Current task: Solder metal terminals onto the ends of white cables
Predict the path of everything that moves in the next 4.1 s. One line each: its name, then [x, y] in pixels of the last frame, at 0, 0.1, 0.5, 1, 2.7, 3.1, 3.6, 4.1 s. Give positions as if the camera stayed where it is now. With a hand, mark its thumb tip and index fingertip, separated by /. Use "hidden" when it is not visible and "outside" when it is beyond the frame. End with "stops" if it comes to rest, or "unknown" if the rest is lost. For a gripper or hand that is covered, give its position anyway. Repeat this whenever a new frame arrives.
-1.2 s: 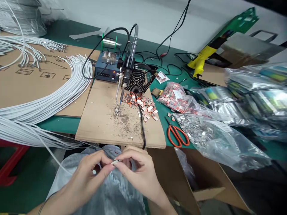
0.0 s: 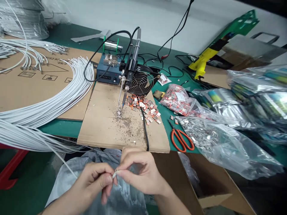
white cable: [65, 164] [67, 163] [52, 165] [55, 165] [61, 166] [62, 167] stops
orange-handled scissors: [180, 137] [180, 137] [180, 137] [180, 137] [174, 176] [140, 188] [140, 190] [184, 141]
left hand: [115, 174]/[113, 189] [116, 174]/[115, 186] [110, 175]/[107, 177] [114, 171]/[106, 176] [118, 167]/[123, 162] [118, 169]/[124, 165] [119, 172]/[125, 170] [120, 174]/[121, 177]
right hand: [116, 172]/[119, 177] [115, 170]/[118, 174] [123, 158]/[125, 161] [112, 164]/[115, 171] [163, 179]/[159, 164] outside/[137, 192] [144, 203]/[140, 196] [179, 147]/[177, 140]

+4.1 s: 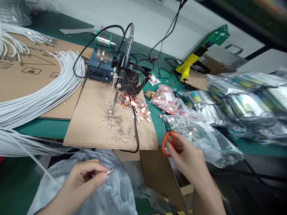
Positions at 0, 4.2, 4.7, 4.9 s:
white cable: [46, 172] [78, 139] [80, 139] [81, 137]
orange-handled scissors: [169, 137] hidden [161, 125] [161, 125]
metal and orange USB terminal: hidden [148, 117] [114, 113] [116, 108]
left hand: [109, 173]/[110, 177] [96, 119]/[90, 125] [111, 110]/[109, 116] [112, 109]/[112, 114]
right hand: [165, 143]/[163, 136] [144, 118]/[144, 119] [113, 114]/[114, 113] [114, 108]/[114, 110]

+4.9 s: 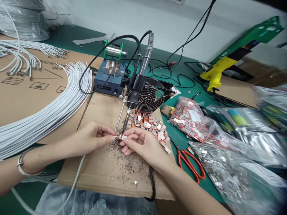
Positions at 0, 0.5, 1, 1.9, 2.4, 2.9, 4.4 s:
white cable: [74, 182] [76, 181] [78, 180] [79, 178] [79, 179] [78, 182] [77, 184]
left hand: [118, 138]/[118, 143] [118, 139]/[118, 143] [119, 139]/[117, 142] [119, 139]/[117, 142] [119, 139]/[116, 142] [114, 139]/[111, 143] [114, 139]/[113, 144]

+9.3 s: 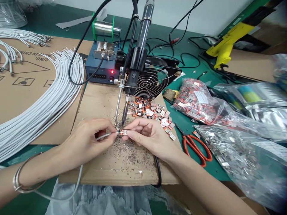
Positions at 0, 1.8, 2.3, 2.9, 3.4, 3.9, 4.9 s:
white cable: hidden [38, 120] outside outside outside outside outside
left hand: [114, 135]/[115, 139] [31, 130]/[35, 121] outside outside outside outside outside

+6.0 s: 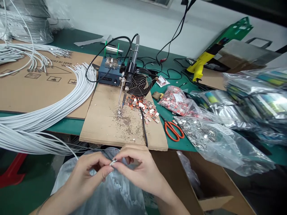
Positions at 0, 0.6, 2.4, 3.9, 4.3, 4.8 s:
white cable: [68, 148] [70, 150] [89, 150] [97, 132] [98, 131] [99, 129]
left hand: [112, 165]/[110, 172] [114, 166]/[114, 173] [102, 135]/[96, 139] [121, 111]/[120, 115] stops
right hand: [113, 164]/[113, 164] [116, 163]/[118, 164] [148, 122]/[148, 121] [124, 108]/[125, 110] stops

